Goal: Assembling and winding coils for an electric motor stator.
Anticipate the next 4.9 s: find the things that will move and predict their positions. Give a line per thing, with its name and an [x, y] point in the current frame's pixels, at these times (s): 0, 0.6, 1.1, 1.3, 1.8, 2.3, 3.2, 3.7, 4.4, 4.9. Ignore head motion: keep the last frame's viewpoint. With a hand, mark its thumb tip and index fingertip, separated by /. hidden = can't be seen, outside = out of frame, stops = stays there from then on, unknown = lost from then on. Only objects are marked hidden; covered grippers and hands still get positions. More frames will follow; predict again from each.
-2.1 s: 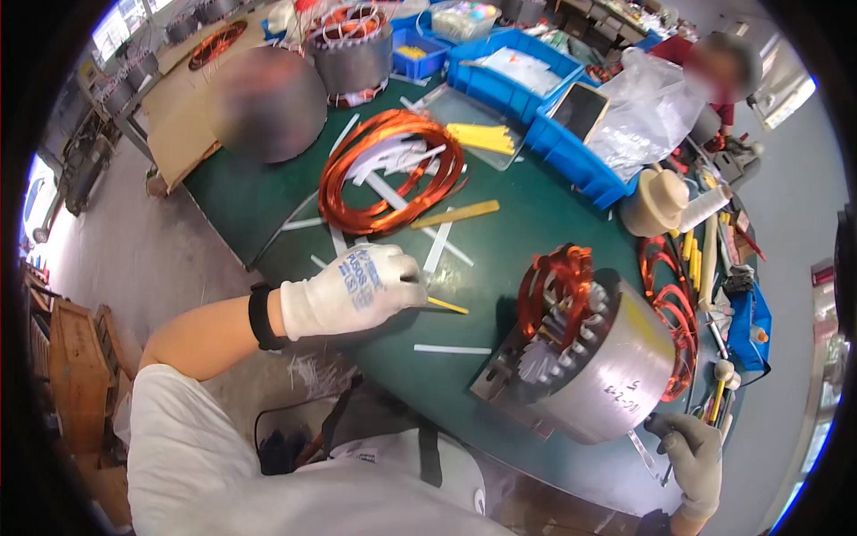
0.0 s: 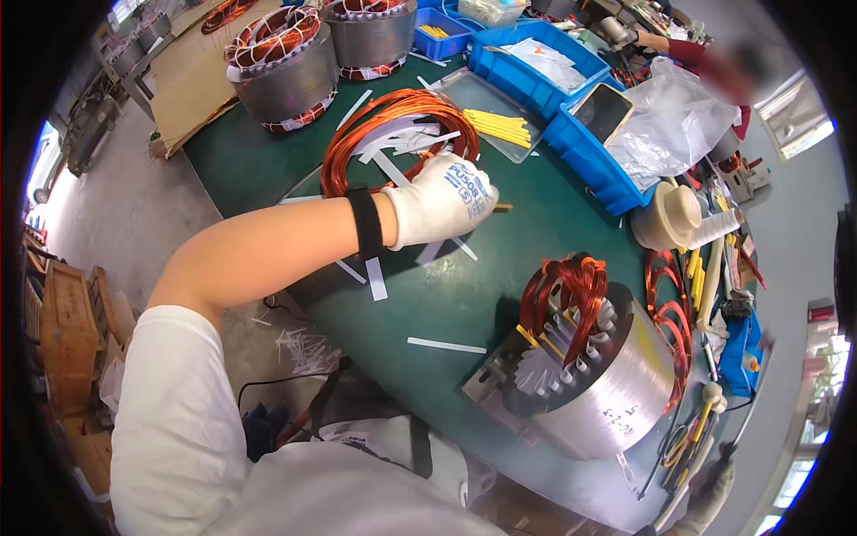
steel stator with copper windings: [589, 362] [585, 361] [621, 349] [628, 336] [630, 328] [631, 327] [591, 343] stops
flat amber stick: [493, 208] hidden hidden hidden hidden hidden hidden [345, 327] stops
long metal tool with black handle: [734, 442] [688, 256] [717, 278] [718, 277] [720, 262] [719, 262] [273, 180] [264, 116] hidden hidden
white insulation paper strip: [446, 346] [384, 363] [354, 370] [350, 369] hidden hidden hidden hidden hidden hidden
left hand: [468, 212]/[460, 196] [477, 323]/[494, 273] [323, 389]/[319, 384] [315, 398]/[313, 395] [315, 397]/[316, 389] [319, 391]/[315, 383] [297, 336]/[296, 333] [350, 362]/[347, 356] [364, 356]/[361, 345] [366, 355]/[366, 346]
right hand: [731, 463]/[725, 447] [669, 341]/[700, 287] [700, 322]/[718, 282] [711, 312]/[720, 274] [707, 303]/[721, 263] [708, 302]/[722, 263] [292, 288]/[270, 237] [295, 240]/[265, 194] [316, 237]/[287, 184] [320, 235]/[295, 192]

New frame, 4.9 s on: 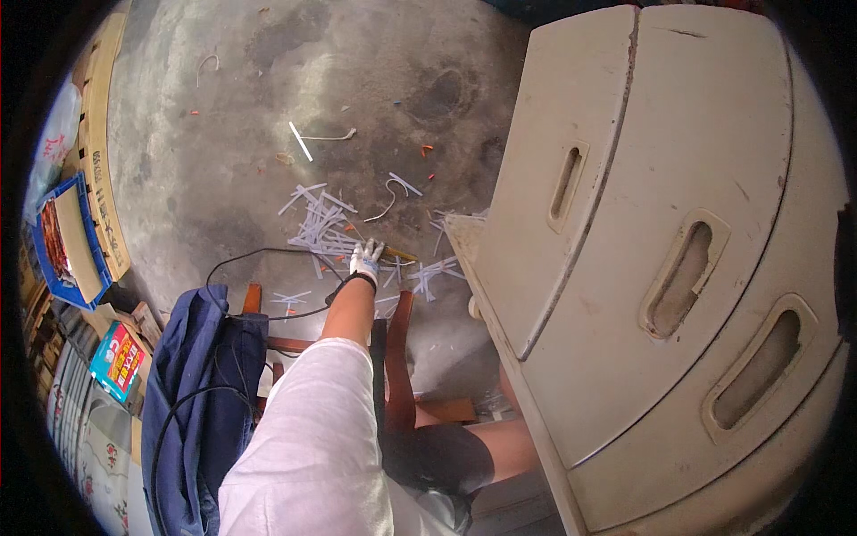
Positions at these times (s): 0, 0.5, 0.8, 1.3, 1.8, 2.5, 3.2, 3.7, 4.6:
steel stator with copper windings: outside outside outside outside outside outside outside outside [558, 521]
flat amber stick: [396, 253] [393, 252] [395, 239] [388, 246] [413, 294] outside outside outside [609, 522]
long metal tool with black handle: hidden hidden hidden [703, 531] [641, 523] outside outside outside [502, 532]
left hand: [373, 269]/[378, 252] [383, 271]/[381, 250] [388, 278]/[379, 254] [381, 260]/[385, 252] [407, 304]/[419, 266] outside outside outside outside
right hand: [584, 500]/[638, 500] [588, 483]/[638, 479] [593, 470]/[639, 464] outside outside outside outside outside outside

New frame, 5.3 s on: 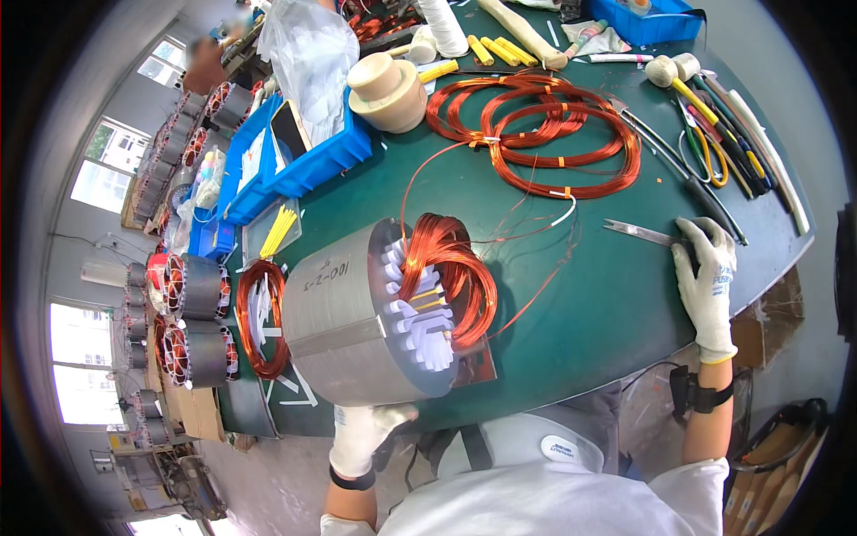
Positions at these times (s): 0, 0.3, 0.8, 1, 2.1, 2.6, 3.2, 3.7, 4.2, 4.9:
steel stator with copper windings: [375, 311] [375, 311] [391, 310] [395, 305] [403, 307] [472, 252] [460, 251] [419, 284] stops
metal stator cradle: [475, 364] [475, 364] [455, 381] [442, 379] [471, 369] stops
white mallet with green handle: [714, 105] [714, 105] [714, 105] [714, 105] [714, 105] [725, 119] [739, 119] hidden hidden [326, 475]
brown wooden bar: [743, 141] [743, 141] [743, 141] [743, 141] [751, 139] [740, 130] [753, 124] [756, 251] [218, 418] [315, 463]
left hand: [420, 405]/[395, 377] [417, 388]/[398, 368] [423, 403]/[381, 349] [413, 406]/[374, 355] [413, 392]/[400, 395] [498, 376]/[477, 375] [491, 378]/[472, 381] [511, 458]/[524, 404] [338, 449]/[352, 421] [360, 432]/[376, 456]
right hand: [683, 250]/[685, 223] [617, 308]/[616, 269] [475, 380]/[479, 332] [467, 391]/[480, 340] [777, 198]/[782, 177] [762, 190]/[766, 159] [769, 155]/[781, 153] [767, 331]/[712, 273] [587, 426]/[622, 300] [540, 457]/[508, 408]

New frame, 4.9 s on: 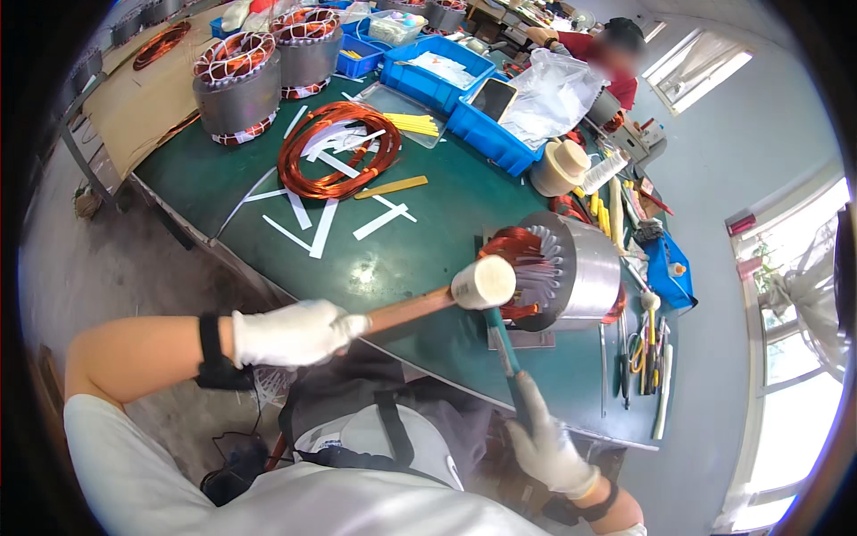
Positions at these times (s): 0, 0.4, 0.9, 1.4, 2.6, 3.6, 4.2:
metal stator cradle: [525, 338] [525, 338] [525, 338] [499, 325] [549, 256] stops
white mallet with green handle: [498, 328] [495, 329] [635, 327] [588, 324] [765, 327] [599, 373] [669, 351]
brown wooden bar: [402, 312] [401, 299] [517, 216] [557, 209] [519, 370] [526, 406] hidden
left hand: [365, 321]/[329, 355] [369, 322]/[334, 335] [583, 312]/[582, 195] [582, 270]/[606, 236] [576, 448]/[574, 442] [559, 489]/[564, 477] [428, 210]/[426, 193]
right hand: [513, 431]/[520, 381] [510, 422]/[521, 380] [570, 365]/[574, 350] [514, 367]/[518, 361] [715, 377]/[708, 355] [583, 419]/[583, 387] [668, 376]/[678, 366]

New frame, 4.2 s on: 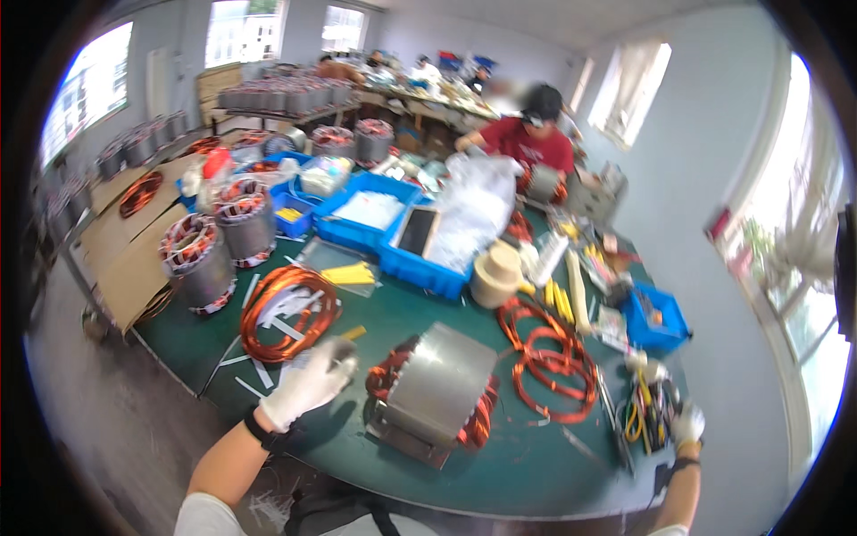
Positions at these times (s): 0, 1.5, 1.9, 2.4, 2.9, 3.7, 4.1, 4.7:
flat steel blade tool: [580, 446] [580, 446] [580, 446] [580, 446] [580, 446] [580, 446] [580, 446] [601, 419]
left hand: [355, 366]/[353, 349] [343, 446]/[357, 434] [377, 414]/[390, 402] [373, 413]/[384, 401] [353, 436]/[364, 423] [376, 396]/[381, 405] [365, 374]/[363, 369] [306, 339]/[315, 335]
right hand: [677, 416]/[685, 401] [460, 448]/[457, 424] [459, 441]/[461, 420] [460, 436]/[471, 413] [466, 450]/[465, 416] [440, 487]/[457, 484] [471, 476]/[486, 472] [608, 428]/[618, 425]

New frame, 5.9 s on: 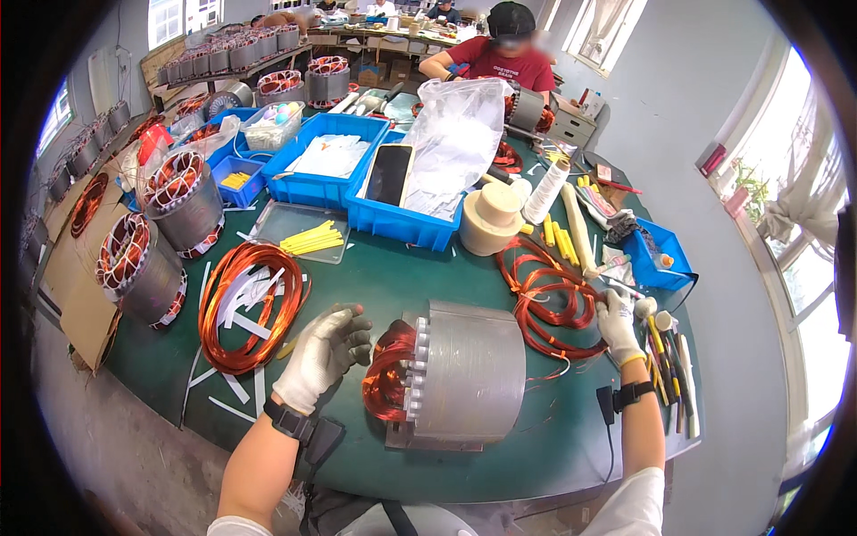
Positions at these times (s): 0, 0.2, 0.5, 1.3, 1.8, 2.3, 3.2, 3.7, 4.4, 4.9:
set of copper wire coils: [552, 297] [556, 296] [543, 299] [578, 309] [558, 304] [565, 310] stops
bundle of copper wire coils: [252, 307] [252, 307] [252, 307] [252, 307] [252, 307] [252, 307] [240, 308] [193, 321] [556, 470] [644, 462]
white insulation paper strip: hidden hidden hidden hidden hidden hidden hidden hidden [634, 508] [754, 462]
left hand: [344, 312]/[357, 309] [339, 311]/[352, 309] [338, 312]/[350, 310] [339, 311]/[353, 308] [338, 311]/[352, 307] [347, 309]/[364, 305] [235, 367]/[232, 347] [142, 294]/[168, 328] outside/[442, 504] [576, 521]/[556, 523]
right hand: [601, 308]/[604, 298] [604, 291]/[602, 281] [553, 305]/[590, 287] [622, 305]/[619, 288] [582, 312]/[583, 308] [635, 389]/[636, 374] [587, 434]/[599, 418] [589, 432]/[598, 419] [607, 499]/[654, 476] [722, 478]/[724, 466]

